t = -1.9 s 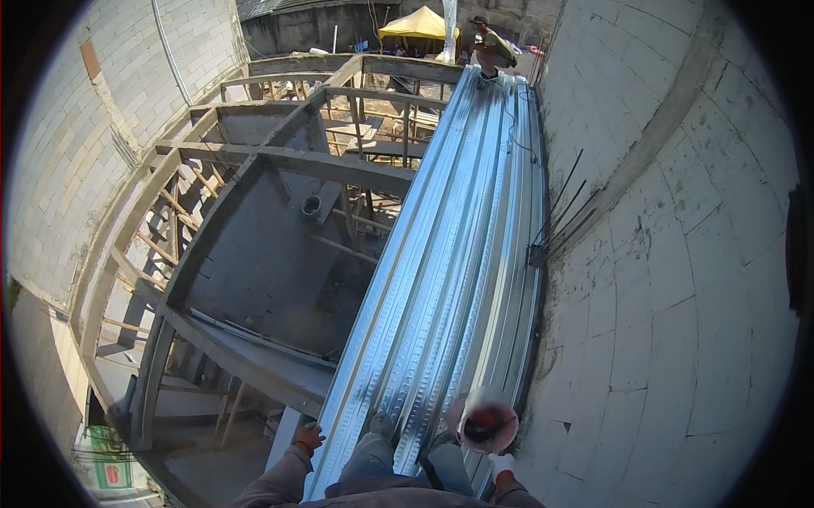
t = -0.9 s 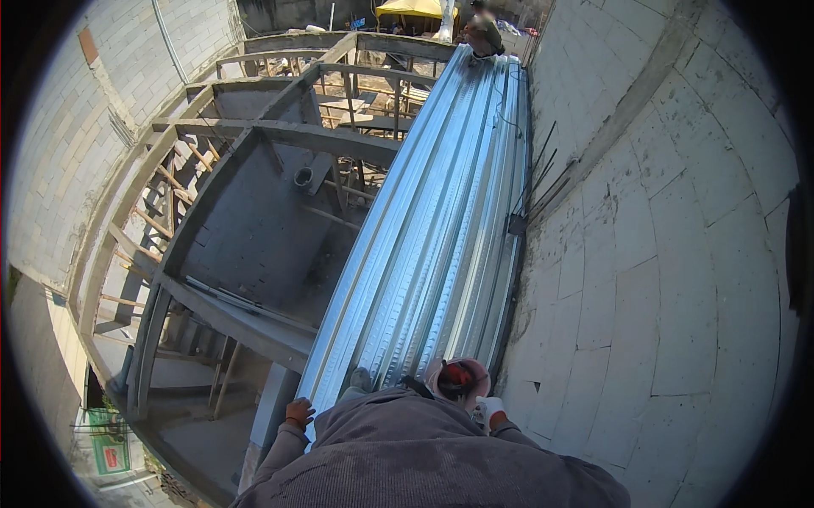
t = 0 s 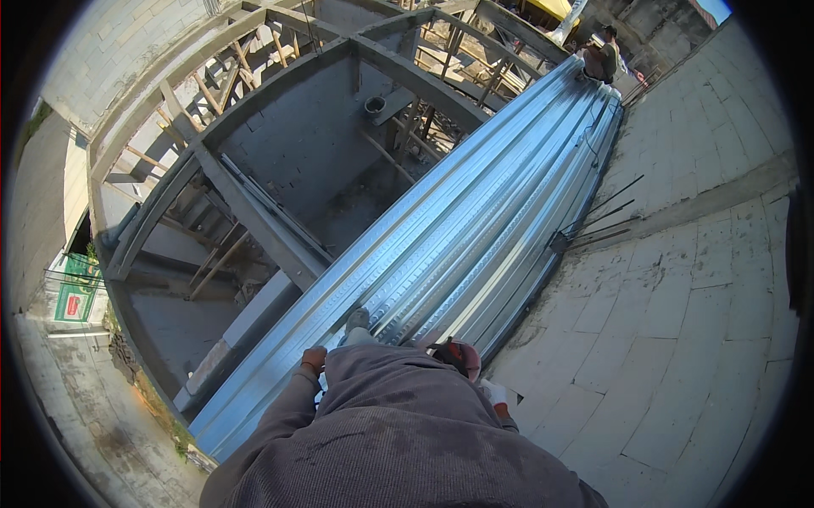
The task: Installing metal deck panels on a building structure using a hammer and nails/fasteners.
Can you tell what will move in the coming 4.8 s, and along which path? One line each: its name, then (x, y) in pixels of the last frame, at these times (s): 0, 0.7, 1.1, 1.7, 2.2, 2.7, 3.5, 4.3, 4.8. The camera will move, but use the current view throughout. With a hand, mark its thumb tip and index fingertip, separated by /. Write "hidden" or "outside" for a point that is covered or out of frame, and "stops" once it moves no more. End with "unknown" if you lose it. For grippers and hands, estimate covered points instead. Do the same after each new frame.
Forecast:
left hand: (328, 363)/(324, 356) (318, 366)/(312, 360) (308, 382)/(304, 372) (302, 345)/(297, 342) (292, 307)/(294, 307) (305, 267)/(311, 267) (380, 248)/(379, 244) (457, 237)/(451, 235) (431, 265)/(424, 265)
right hand: (483, 377)/(479, 382) (467, 366)/(468, 367) (461, 349)/(461, 350) (459, 356)/(458, 358) (445, 368)/(444, 370) (440, 377)/(437, 379) (524, 324)/(522, 326) (622, 206)/(622, 210) (613, 208)/(613, 217)

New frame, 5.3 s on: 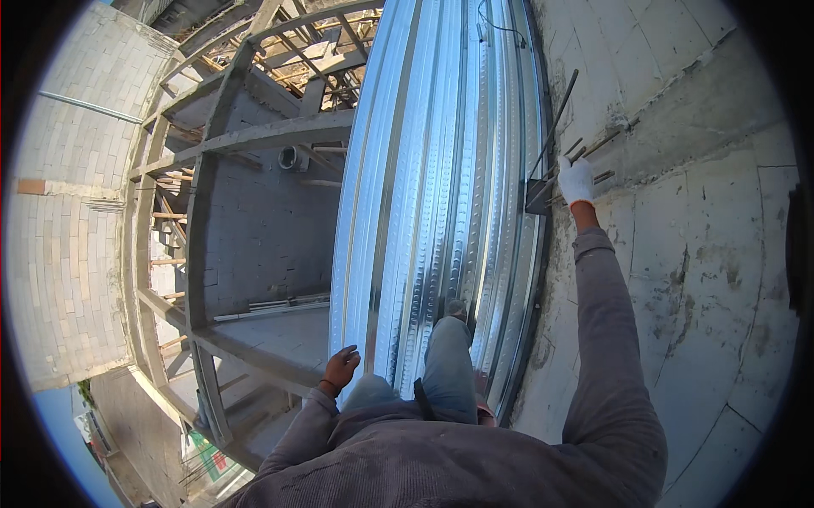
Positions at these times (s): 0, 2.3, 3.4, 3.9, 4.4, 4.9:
left hand: (357, 356)/(354, 347) (356, 152)/(355, 152) (296, 126)/(296, 137) (270, 102)/(277, 110) (283, 118)/(286, 120) (293, 115)/(298, 118)
right hand: (563, 155)/(570, 164) outside (371, 15)/(378, 21) (370, 7)/(378, 12) (358, 14)/(366, 18) (356, 9)/(363, 13)

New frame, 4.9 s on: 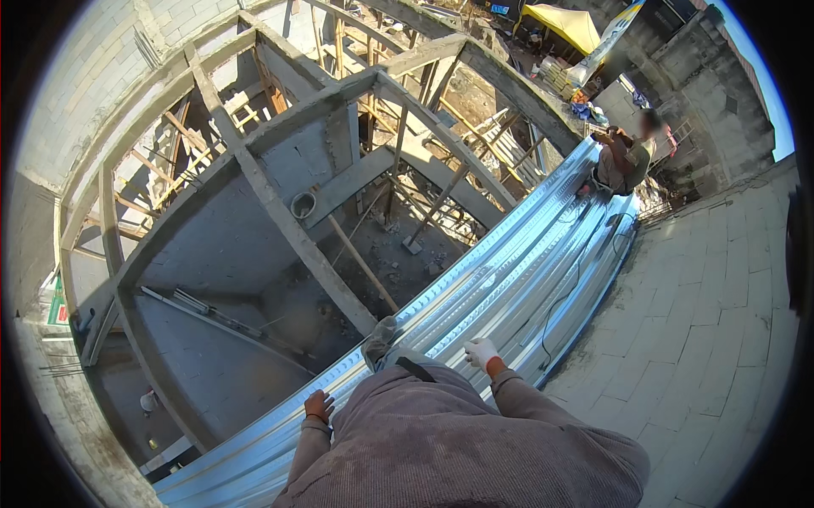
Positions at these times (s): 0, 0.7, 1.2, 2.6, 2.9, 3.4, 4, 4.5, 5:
left hand: (324, 392)/(326, 391) (318, 380)/(319, 376) (318, 391)/(323, 389) (354, 424)/(345, 425) (355, 438)/(351, 439) (393, 404)/(391, 405) (418, 440)/(411, 443) (429, 443)/(425, 444) (425, 439)/(423, 435)
right hand: (464, 343)/(465, 345) (464, 347)/(464, 350) (462, 353)/(461, 356) (501, 408)/(498, 414) (495, 419)/(495, 422) (528, 371)/(527, 378) (530, 344)/(529, 349) (522, 342)/(523, 345) (504, 344)/(505, 347)

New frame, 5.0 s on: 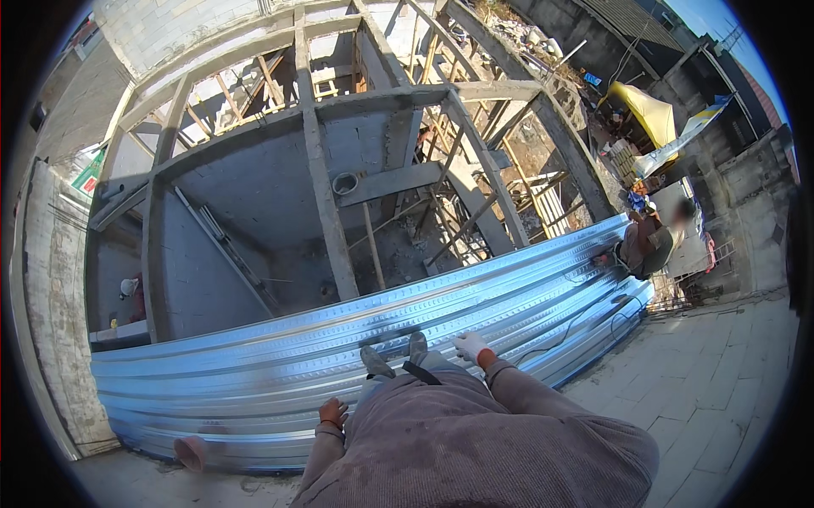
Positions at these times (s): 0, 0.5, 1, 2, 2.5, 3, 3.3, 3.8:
left hand: (345, 399)/(345, 396) (337, 395)/(339, 392) (345, 396)/(346, 391) (340, 391)/(342, 390) (362, 390)/(363, 382) (366, 421)/(369, 413) (387, 429)/(383, 420) (349, 422)/(350, 421)
right hand: (454, 338)/(456, 345) (459, 351)/(464, 355) stops

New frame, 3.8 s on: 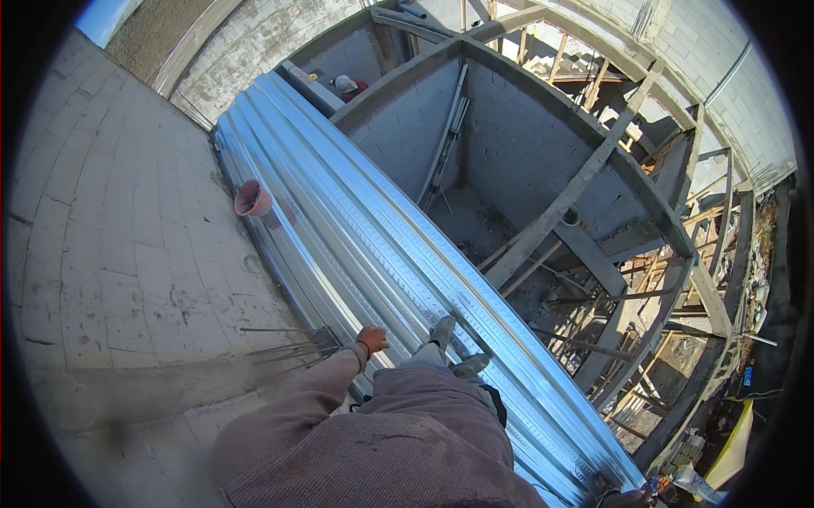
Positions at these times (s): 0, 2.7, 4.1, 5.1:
left hand: (389, 342)/(389, 342) (636, 165)/(680, 32) (439, 310)/(446, 296) (439, 296)/(436, 296)

